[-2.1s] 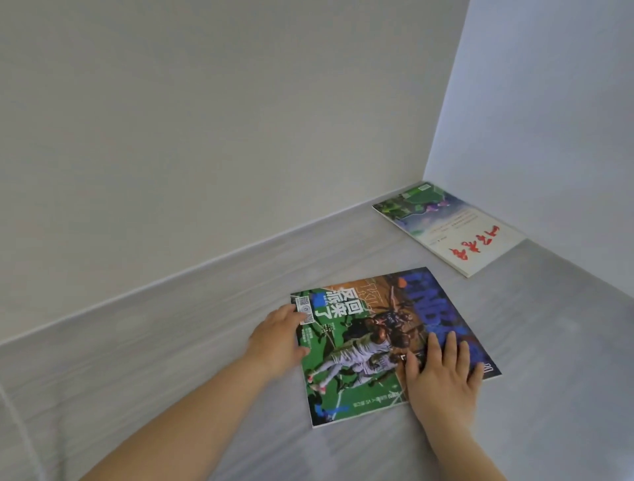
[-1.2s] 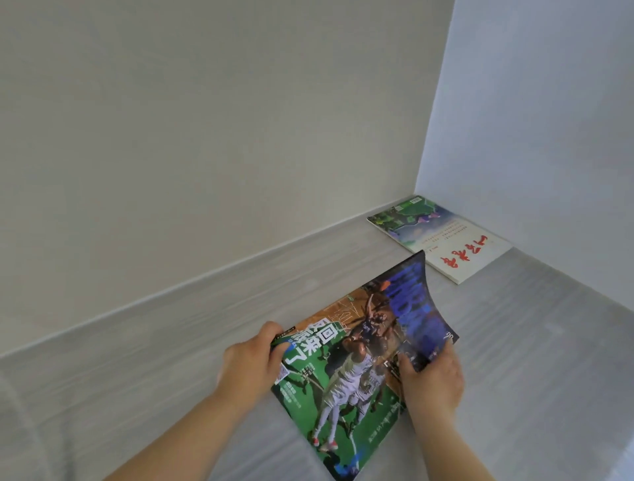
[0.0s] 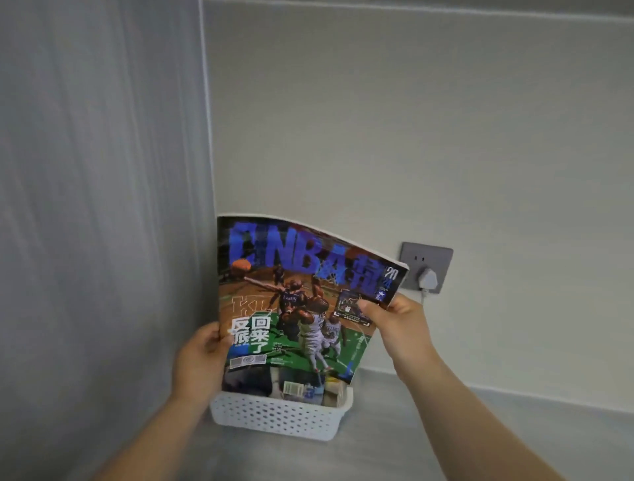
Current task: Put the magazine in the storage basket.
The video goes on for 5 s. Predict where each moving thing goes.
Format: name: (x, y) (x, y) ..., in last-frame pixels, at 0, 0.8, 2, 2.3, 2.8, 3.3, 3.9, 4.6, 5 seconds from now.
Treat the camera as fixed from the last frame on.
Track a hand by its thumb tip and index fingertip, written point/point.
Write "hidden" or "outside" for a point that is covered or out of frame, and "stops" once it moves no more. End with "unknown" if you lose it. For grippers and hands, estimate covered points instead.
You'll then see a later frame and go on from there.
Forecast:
NBA basketball magazine: (299, 303) (297, 335) (251, 306) stops
left hand: (226, 332)/(232, 325) (231, 342)/(233, 339) outside outside outside outside outside outside outside
right hand: (355, 304)/(354, 295) (330, 323)/(325, 314) outside outside outside outside outside outside outside

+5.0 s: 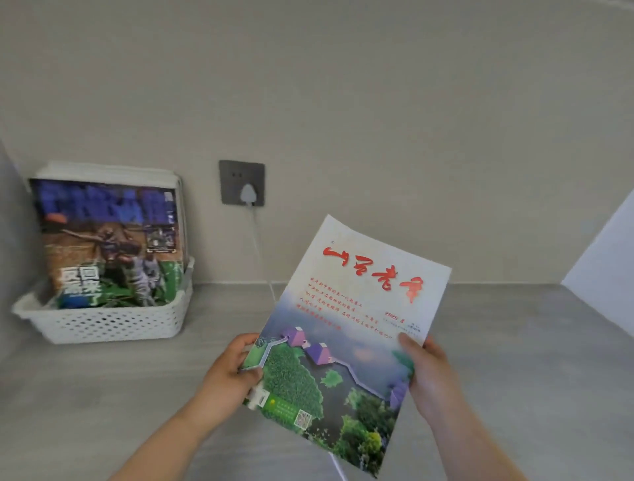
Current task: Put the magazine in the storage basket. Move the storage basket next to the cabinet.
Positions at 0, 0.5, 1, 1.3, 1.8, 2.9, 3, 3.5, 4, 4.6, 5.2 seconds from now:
white magazine with red title and landscape cover: (347, 342) (115, 242) (88, 223) (114, 243) (121, 251) (126, 252) (126, 251) (105, 286) (39, 373) outside outside
white perforated storage basket: (109, 313) (109, 313) (109, 313) (109, 313) (109, 313) (121, 324) (120, 324) (107, 369) (80, 471) outside outside
stack of assorted magazines: (114, 178) (114, 178) (114, 178) (114, 178) (114, 178) (110, 173) (109, 173) (75, 190) outside outside outside
left hand: (258, 370)/(271, 342) (28, 297)/(34, 281) (26, 269)/(32, 268) (46, 284)/(48, 282) (65, 285)/(44, 270) (65, 288)/(49, 291) (65, 287)/(48, 291) (32, 332)/(17, 341) outside outside outside
right hand: (395, 338)/(389, 327) (166, 246)/(157, 230) (134, 223)/(138, 214) (159, 244)/(161, 238) (174, 246)/(193, 230) (175, 281)/(180, 275) (175, 280)/(178, 273) (166, 307)/(174, 298) (132, 365)/(137, 345) outside outside/(86, 427)

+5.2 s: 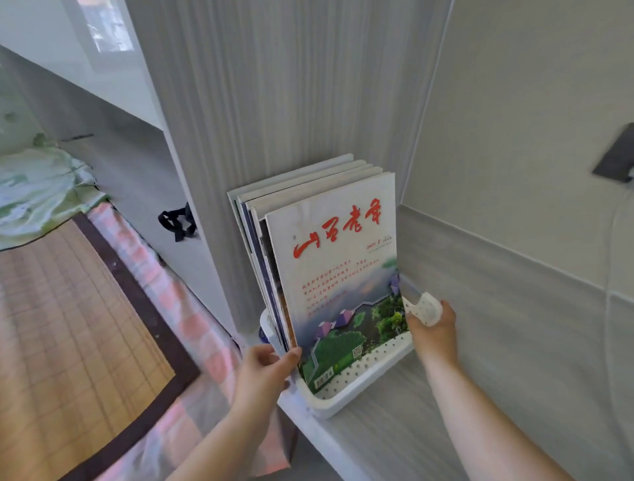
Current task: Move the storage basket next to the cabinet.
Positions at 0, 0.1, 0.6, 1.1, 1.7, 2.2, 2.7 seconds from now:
white magazine with red title and landscape cover: (339, 283) (339, 285) (330, 284) (309, 278) (321, 265) stops
white perforated storage basket: (352, 365) (350, 367) (343, 361) (326, 351) (333, 338) stops
stack of assorted magazines: (292, 196) (289, 197) (270, 201) (244, 210) (263, 192) stops
left hand: (299, 347)/(283, 347) (298, 343)/(269, 319) (294, 349)/(258, 309) (292, 350)/(252, 317) (290, 321)/(263, 285) (291, 297)/(253, 269) (291, 300)/(260, 272)
right hand: (408, 314)/(435, 298) (397, 332)/(423, 311) (378, 333)/(398, 304) (362, 320)/(369, 291) (361, 316)/(386, 291) (362, 250)/(388, 222) (349, 214)/(338, 200)

